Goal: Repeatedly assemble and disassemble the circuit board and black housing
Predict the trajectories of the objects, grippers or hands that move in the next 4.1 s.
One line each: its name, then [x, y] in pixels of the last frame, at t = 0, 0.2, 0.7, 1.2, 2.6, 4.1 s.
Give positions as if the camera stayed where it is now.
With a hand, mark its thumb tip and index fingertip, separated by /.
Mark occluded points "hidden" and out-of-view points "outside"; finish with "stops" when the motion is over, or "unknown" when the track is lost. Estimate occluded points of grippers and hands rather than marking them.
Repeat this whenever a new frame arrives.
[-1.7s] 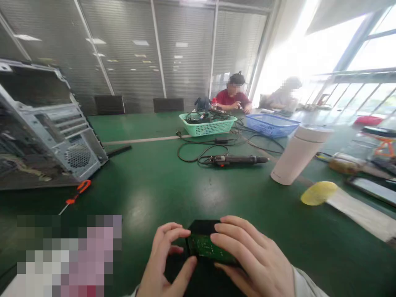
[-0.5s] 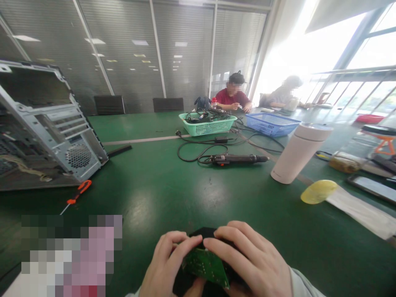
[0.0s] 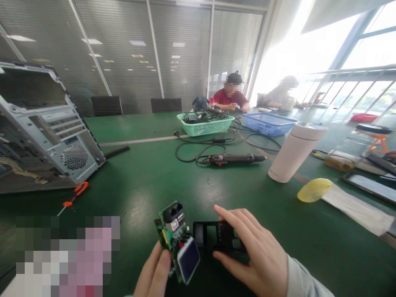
green circuit board with display: [178, 243] [176, 236] [180, 238] [183, 242] [181, 242] [209, 266]
black plastic housing: [218, 236] [220, 232] [224, 233] [223, 223] [307, 213] [307, 213]
left hand: [168, 245]/[173, 234] [169, 231]/[184, 227] [170, 229]/[187, 233] [178, 239]/[182, 231] [173, 239]/[191, 233] unknown
right hand: [220, 245]/[213, 208] [223, 237]/[217, 206] [227, 211]/[214, 226] [225, 215]/[210, 228] [264, 196]/[263, 184] [213, 271]/[210, 254]

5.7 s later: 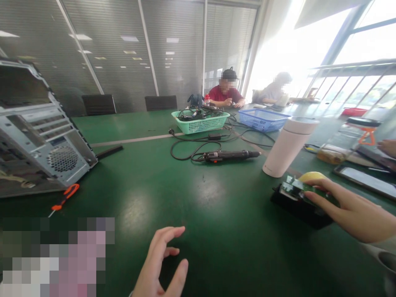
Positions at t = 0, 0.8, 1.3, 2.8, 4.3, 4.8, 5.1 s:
green circuit board with display: [301, 191] [298, 194] [299, 198] [198, 265] [202, 252] [199, 255] [189, 253]
black plastic housing: [299, 208] [299, 208] [295, 205] [206, 272] [209, 275] [217, 270] [218, 269]
left hand: [177, 255]/[183, 232] [177, 258]/[186, 238] [178, 256]/[187, 237] [165, 247]/[189, 240] [174, 256]/[180, 245] [192, 279]/[188, 243] unknown
right hand: [305, 191]/[304, 186] [298, 196]/[298, 190] [296, 199]/[301, 194] [209, 239]/[207, 283] [213, 273]/[211, 227] [215, 274]/[211, 228] [215, 280]/[209, 228]

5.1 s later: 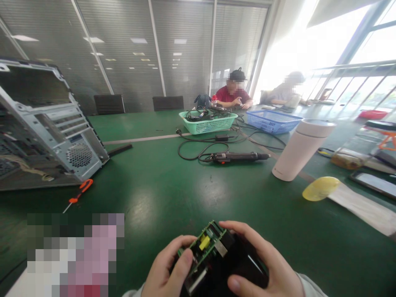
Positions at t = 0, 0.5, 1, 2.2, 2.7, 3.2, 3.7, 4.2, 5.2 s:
green circuit board with display: [200, 250] [183, 245] [182, 238] [181, 237] [182, 237] [186, 239] [192, 256] [202, 271] [300, 212]
black plastic housing: [234, 266] [235, 268] [236, 250] [280, 204] [293, 206] [315, 210] stops
right hand: [227, 278]/[221, 227] [239, 259]/[228, 220] [258, 252]/[234, 210] [281, 192]/[285, 200] unknown

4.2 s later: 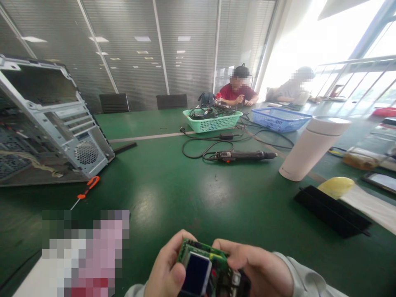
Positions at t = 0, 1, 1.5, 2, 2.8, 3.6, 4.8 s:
green circuit board with display: [209, 271] [310, 214] [340, 197] [330, 199] [317, 203] [235, 241] [223, 234]
black plastic housing: [332, 212] [332, 212] [332, 212] [332, 212] [317, 209] [239, 234] [232, 247]
left hand: [180, 270]/[196, 266] [189, 236]/[202, 238] [187, 235]/[202, 239] [187, 234]/[201, 238] [188, 235]/[202, 239] [187, 235]/[201, 234] [184, 236]/[198, 218]

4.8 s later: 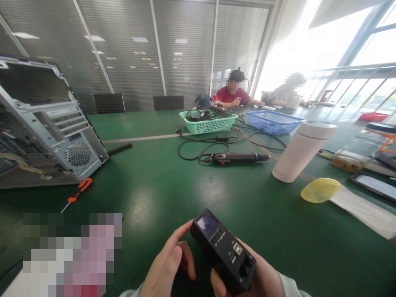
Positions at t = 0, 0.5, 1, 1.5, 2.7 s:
green circuit board with display: [217, 237] [210, 246] [212, 246] hidden [219, 254]
black plastic housing: [223, 249] [217, 257] [218, 258] [211, 258] [219, 244]
left hand: [177, 239]/[192, 221] [188, 259]/[192, 219] [187, 261]/[192, 219] [184, 258]/[191, 221] [191, 258]/[197, 242]
right hand: [224, 226]/[217, 293] [223, 235]/[203, 292] [221, 240]/outside [225, 254]/[210, 260] [223, 273]/[217, 235]

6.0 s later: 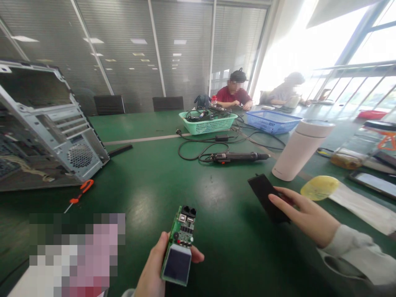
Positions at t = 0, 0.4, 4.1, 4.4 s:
green circuit board with display: [180, 245] [183, 250] [309, 196] [305, 198]
black plastic housing: [271, 200] hidden [303, 207] [303, 207]

